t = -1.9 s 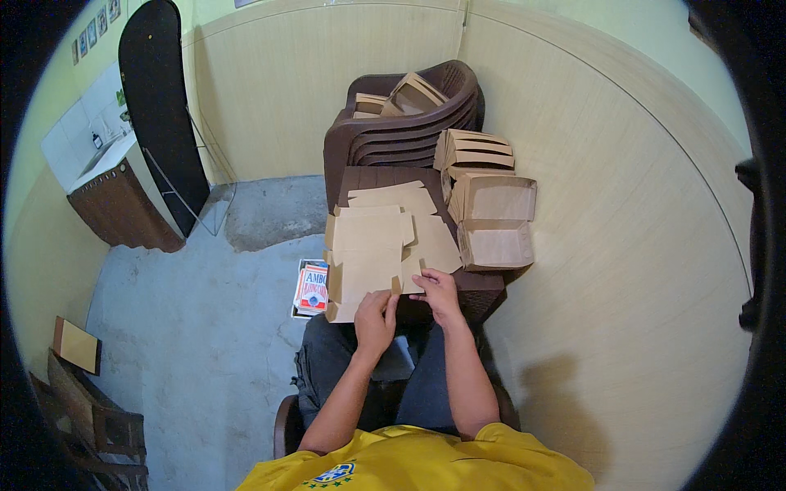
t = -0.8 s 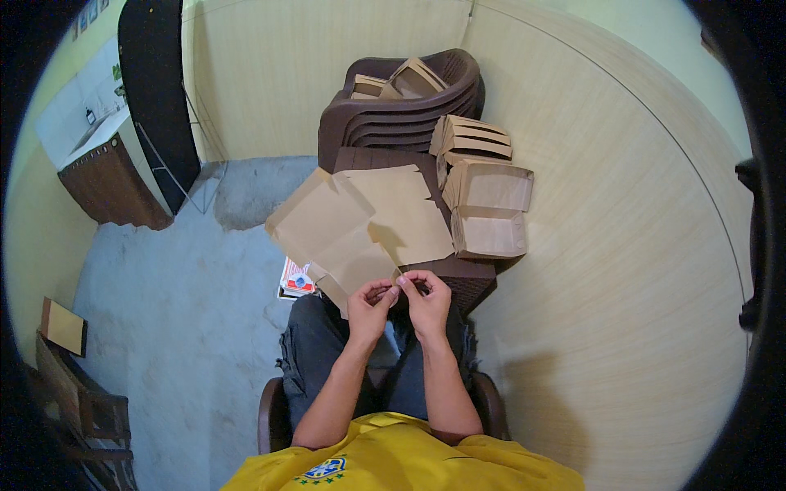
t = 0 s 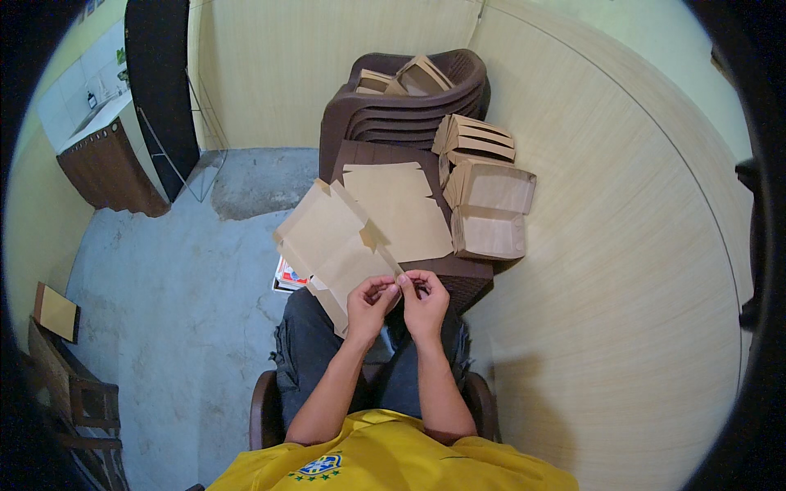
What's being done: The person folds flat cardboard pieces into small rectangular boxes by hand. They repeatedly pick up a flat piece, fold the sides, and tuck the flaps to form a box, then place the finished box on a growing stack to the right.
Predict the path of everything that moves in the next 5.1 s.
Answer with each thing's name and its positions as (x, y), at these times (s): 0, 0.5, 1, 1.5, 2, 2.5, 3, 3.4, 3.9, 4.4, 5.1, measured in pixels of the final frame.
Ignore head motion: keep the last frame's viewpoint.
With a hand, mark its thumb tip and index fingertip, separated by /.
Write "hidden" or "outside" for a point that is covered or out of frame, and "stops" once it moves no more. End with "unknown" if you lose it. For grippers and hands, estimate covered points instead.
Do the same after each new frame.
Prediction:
brown cardboard clamshell box: (340, 254) (336, 256) (329, 255) (336, 272) (340, 278) (388, 229) (381, 227) (390, 244) (400, 247) (410, 238) (410, 241)
left hand: (395, 287)/(393, 279) (396, 287)/(395, 280) (391, 284)/(388, 280) (386, 285)/(387, 279) (391, 282)/(387, 276) (343, 264)/(320, 247) (369, 281)/(354, 256) (376, 290)/(360, 273) (367, 282)/(365, 284) (380, 287)/(379, 273) (378, 287)/(370, 283)
right hand: (401, 276)/(405, 275) (402, 274)/(407, 274) (397, 281)/(397, 278) (395, 285)/(397, 283) (389, 291)/(394, 279) (443, 276)/(449, 266) (405, 281)/(417, 267) (381, 285)/(382, 281) (372, 313)/(375, 286) (386, 293)/(390, 283) (387, 294)/(388, 288)

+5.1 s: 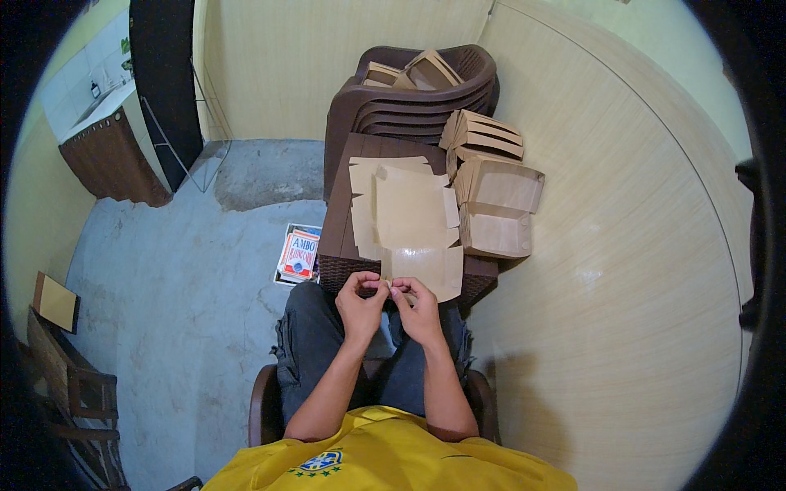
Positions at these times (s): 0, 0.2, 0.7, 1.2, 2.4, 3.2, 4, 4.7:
brown cardboard clamshell box: (416, 237) (417, 238) (413, 240) (411, 244) (365, 261) (362, 260) (360, 263) (399, 253)
left hand: (383, 282)/(375, 278) (386, 285)/(378, 280) (384, 299)/(381, 281) (373, 297)/(366, 277) (416, 262)/(414, 260) (410, 259)/(413, 259) (411, 266)/(412, 260) (342, 263)/(331, 251)
right hand: (391, 290)/(392, 283) (389, 292)/(390, 282) (388, 286)/(389, 280) (445, 255)/(455, 252) (425, 266)/(432, 261) (418, 268)/(425, 265) (414, 268)/(418, 262) (441, 270)/(445, 265)

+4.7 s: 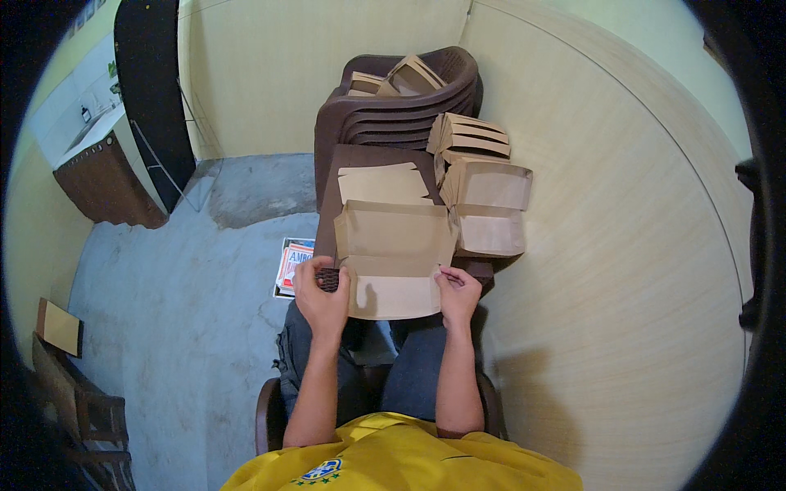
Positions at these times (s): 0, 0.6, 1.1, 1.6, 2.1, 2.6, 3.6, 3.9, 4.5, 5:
brown cardboard clamshell box: (392, 260) (426, 265) (457, 281) (443, 283) (441, 284) (438, 289) (431, 298) (437, 295) (433, 309) (429, 292)
left hand: (336, 274)/(325, 263) (390, 283)/(382, 266) (389, 291)/(388, 277) (379, 277)/(377, 282) (385, 285)/(388, 288) (383, 286)/(384, 291) (381, 291)/(375, 292) (391, 288)/(383, 284) (387, 295)/(377, 279) (379, 289)/(376, 271)
right hand: (436, 274)/(440, 269) (382, 277)/(389, 267) (412, 269)/(410, 263) (394, 289)/(401, 274) (394, 293)/(401, 281) (393, 297)/(399, 284) (392, 293)/(395, 284) (394, 288)/(399, 281) (426, 291)/(408, 278) (385, 290)/(391, 282)

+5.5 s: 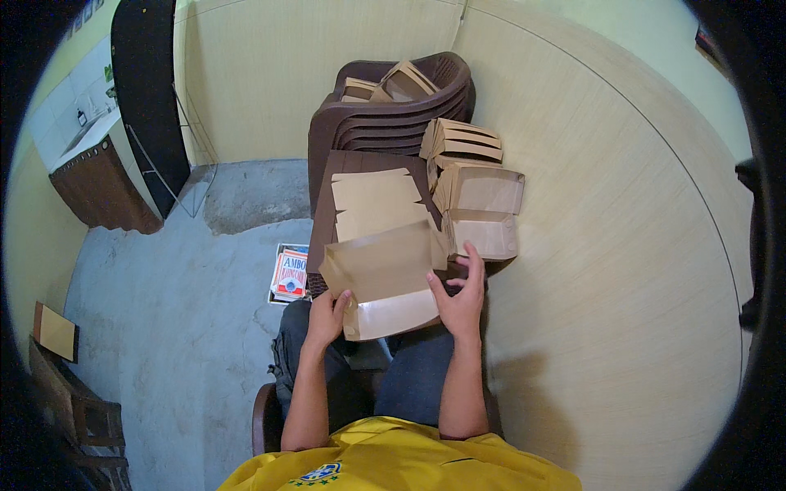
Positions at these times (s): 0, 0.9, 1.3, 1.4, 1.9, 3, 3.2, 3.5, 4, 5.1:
brown cardboard clamshell box: (384, 280) (377, 290) (343, 282) (344, 281) (354, 287) (345, 307) (345, 310) (344, 308) (348, 300) (352, 306)
left hand: (348, 292)/(346, 295) (329, 287)/(299, 257) (399, 265)/(383, 232) (403, 267)/(390, 233) (402, 287)/(399, 268) (396, 292)/(394, 285) stops
right hand: (437, 271)/(458, 253) (427, 282)/(433, 265) (404, 288)/(405, 270) (402, 293)/(401, 275) (399, 280)/(411, 272) (405, 288)/(412, 281) (405, 290)/(410, 284) (407, 287)/(415, 281) (407, 290)/(415, 282) (404, 293)/(410, 285)

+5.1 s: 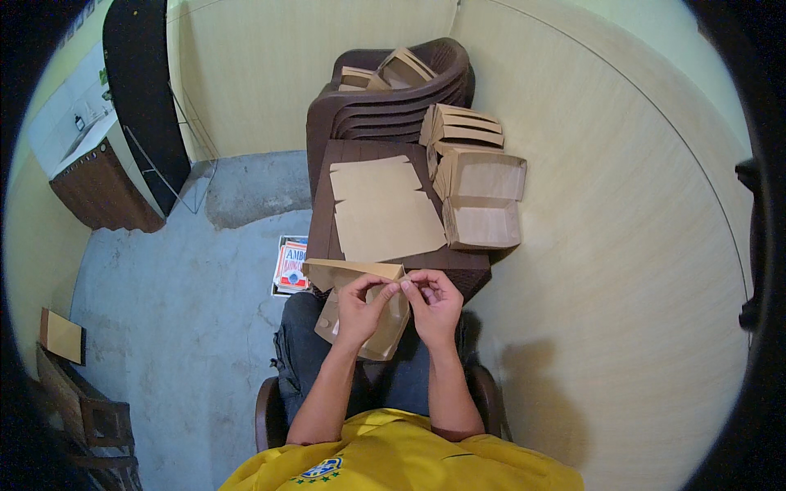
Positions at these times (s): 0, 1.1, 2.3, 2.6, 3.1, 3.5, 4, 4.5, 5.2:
brown cardboard clamshell box: (351, 298) (363, 320) (361, 267) (352, 274) (342, 267) (381, 239) (356, 240) (352, 239) (347, 240)
left hand: (396, 287)/(393, 282) (375, 300)/(372, 293) (386, 343)/(388, 338) (383, 329)/(388, 306) (396, 322)/(405, 305) (389, 305)/(387, 294) (379, 299)/(382, 298) (376, 293)/(373, 286) (377, 290)/(371, 286)
right hand: (404, 284)/(410, 276) (387, 299)/(393, 291) (418, 280)/(440, 236) (405, 284)/(411, 263) (403, 294)/(399, 295) (409, 292)/(407, 292) (397, 300)/(403, 287) (394, 294)/(400, 276) (395, 289)/(400, 270)

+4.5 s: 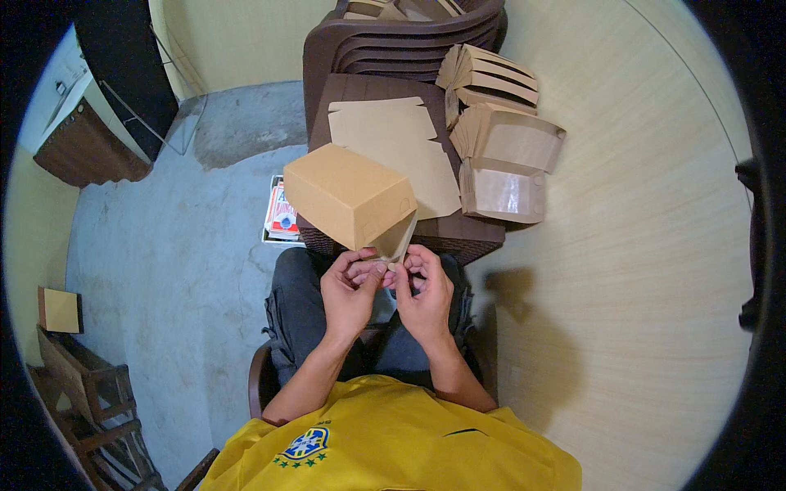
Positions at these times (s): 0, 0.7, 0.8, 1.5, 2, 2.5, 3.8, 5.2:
brown cardboard clamshell box: (352, 199) (347, 202) (340, 206) (329, 232) (354, 195) (428, 261) (396, 271) (515, 168)
left hand: (379, 265)/(375, 255) (380, 263)/(373, 257) (380, 264)/(374, 255) (384, 260)/(384, 250) (384, 267)/(383, 255) (349, 300)/(361, 290) (353, 279)/(362, 242) (375, 232)/(366, 200)
right hand: (399, 266)/(408, 247) (401, 263)/(409, 242) (401, 264)/(409, 243) (393, 261)/(400, 246) (384, 248)/(389, 234) (469, 283)/(459, 240) (427, 282)/(426, 270) (481, 195)/(490, 168)

